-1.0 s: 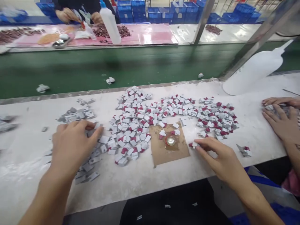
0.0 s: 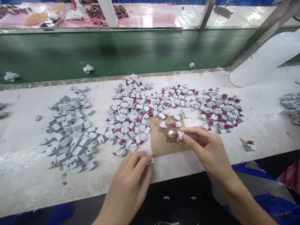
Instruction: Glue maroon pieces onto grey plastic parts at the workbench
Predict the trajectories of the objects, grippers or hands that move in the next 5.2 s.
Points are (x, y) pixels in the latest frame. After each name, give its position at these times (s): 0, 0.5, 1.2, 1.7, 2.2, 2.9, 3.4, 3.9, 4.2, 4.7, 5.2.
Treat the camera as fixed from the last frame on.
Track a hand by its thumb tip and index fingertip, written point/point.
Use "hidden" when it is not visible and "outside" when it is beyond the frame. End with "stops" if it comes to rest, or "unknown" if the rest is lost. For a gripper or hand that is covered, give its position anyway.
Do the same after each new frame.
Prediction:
maroon and grey piece: (178, 134) (176, 135) (190, 128) (185, 129) (151, 107) (151, 64) (124, 61) stops
grey plastic part: (151, 161) (149, 158) (171, 131) (177, 129) (142, 107) (148, 66) (122, 63) stops
grey plastic part: hidden hidden hidden hidden hidden hidden hidden (107, 117) (133, 135) (141, 150) (150, 164)
left hand: (148, 164)/(153, 166) (146, 163)/(151, 157) (176, 132)/(174, 130) (179, 131)/(180, 126) (155, 118)/(154, 115) (155, 68)/(149, 66) (113, 90)/(117, 88) (101, 116)/(105, 115) (125, 135)/(135, 132) (149, 161)/(153, 165) (149, 170)/(153, 163)
right hand: (182, 134)/(178, 130) (181, 136)/(176, 134) (193, 127)/(188, 121) (187, 129)/(184, 123) (163, 108)/(155, 102) (170, 82)/(170, 82) unknown

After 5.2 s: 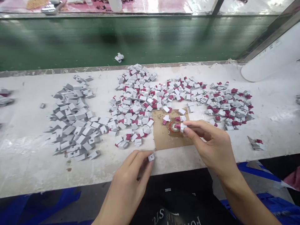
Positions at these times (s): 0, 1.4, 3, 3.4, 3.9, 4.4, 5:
maroon and grey piece: (180, 127) (186, 138) (164, 51) (114, 48) stops
grey plastic part: (151, 157) (177, 138) (161, 52) (110, 50) stops
maroon and grey piece: hidden hidden hidden (205, 134) (201, 134) (197, 134) (193, 128)
left hand: (151, 162)/(155, 156) (185, 142)/(185, 140) (166, 51)/(159, 48) (122, 78)/(128, 77) (89, 127)/(98, 118) (96, 122)/(100, 121) (128, 140)/(131, 136)
right hand: (185, 128)/(182, 126) (185, 139)/(183, 135) (217, 105)/(212, 105) (206, 138)/(201, 131) unknown

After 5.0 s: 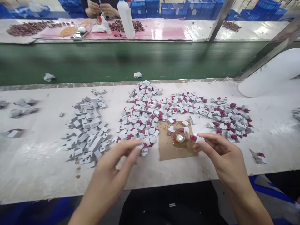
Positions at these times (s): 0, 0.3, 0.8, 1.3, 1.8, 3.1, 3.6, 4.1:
maroon and grey piece: (197, 139) (195, 141) (205, 145) (203, 151) (192, 149) (203, 150) (202, 148) (168, 90)
grey plastic part: (140, 146) (157, 159) (160, 159) (156, 162) (162, 166) (190, 149) (196, 146) (166, 92)
maroon and grey piece: hidden hidden hidden hidden (230, 86) (230, 86) (230, 86) (198, 76)
left hand: (139, 149)/(140, 145) (158, 162)/(160, 156) (159, 162)/(162, 155) (156, 166)/(157, 157) (160, 167)/(164, 161) (191, 141)/(189, 137) (193, 146)/(196, 142) (168, 93)/(168, 92)
right hand: (196, 140)/(196, 137) (192, 142)/(194, 137) (206, 146)/(207, 142) (207, 155)/(200, 154) (196, 146)/(191, 143) (201, 141)/(199, 136) (197, 145)/(195, 143) (200, 84)/(195, 77)

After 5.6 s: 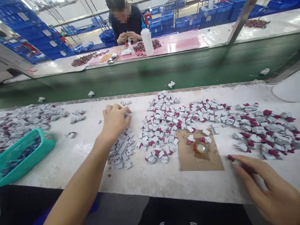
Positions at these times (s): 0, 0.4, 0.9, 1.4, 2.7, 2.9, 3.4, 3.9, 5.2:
maroon and grey piece: (233, 160) (232, 159) (213, 147) (219, 151) (215, 179) (202, 175) (183, 85) (190, 80) (159, 93)
grey plastic part: hidden (145, 132) (183, 175) (194, 161) (203, 178) (193, 175) (180, 86) (187, 82) (157, 94)
maroon and grey piece: (265, 72) (265, 72) (265, 72) (265, 72) (265, 72) (265, 72) (265, 72) (211, 62) hidden
left hand: (132, 114)/(132, 114) (151, 137)/(153, 132) (180, 177)/(187, 175) (194, 163)/(199, 159) (201, 180)/(210, 181) (190, 176)/(195, 175) (181, 87)/(181, 85) (193, 77)/(188, 74) (132, 150)/(138, 144)
right hand: (234, 168)/(232, 158) (236, 166)/(230, 159) (218, 152)/(205, 147) (218, 151)/(213, 146) (212, 182)/(206, 176) (221, 167)/(215, 159) (202, 76)/(205, 72) (200, 67)/(200, 68) unknown

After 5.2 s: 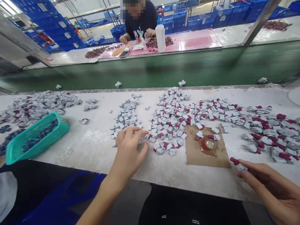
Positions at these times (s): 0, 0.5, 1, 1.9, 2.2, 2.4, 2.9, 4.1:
maroon and grey piece: hidden (240, 166) (236, 167) (226, 146) (225, 145) (223, 146) (227, 145) (251, 154)
grey plastic part: hidden hidden (137, 154) (179, 171) (184, 169) (186, 169) (199, 170) (253, 153)
left hand: (142, 139)/(148, 134) (161, 151)/(165, 147) (139, 155)/(140, 149) (173, 173)/(181, 170) (179, 173)/(185, 165) (180, 174)/(186, 168) (189, 172)/(196, 169) (227, 152)/(226, 148)

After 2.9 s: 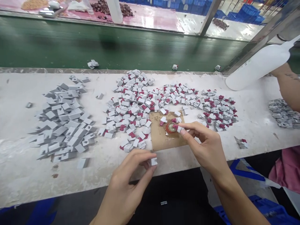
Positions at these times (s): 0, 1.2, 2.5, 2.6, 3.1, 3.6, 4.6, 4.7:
maroon and grey piece: (178, 128) hidden (136, 52) (136, 52) (135, 36) stops
grey plastic part: (154, 161) (192, 132) (133, 52) (133, 53) (132, 37) stops
maroon and grey piece: (217, 67) (217, 67) hidden hidden hidden (204, 103) (198, 136) (193, 133)
grey plastic part: hidden hidden hidden hidden hidden (184, 101) (157, 158) (159, 158)
left hand: (151, 164)/(157, 158) (183, 135)/(183, 131) (140, 62)/(135, 58) (139, 61)/(134, 58) (171, 108)/(177, 111) (185, 103)/(184, 103) (159, 161)/(161, 154) (160, 161)/(163, 156)
right hand: (181, 129)/(176, 127) (186, 134)/(184, 129) (178, 64)/(182, 60) (179, 65)/(181, 62) (195, 90)/(197, 97) (206, 104)/(204, 107) (199, 136)/(198, 132) (195, 134)/(195, 130)

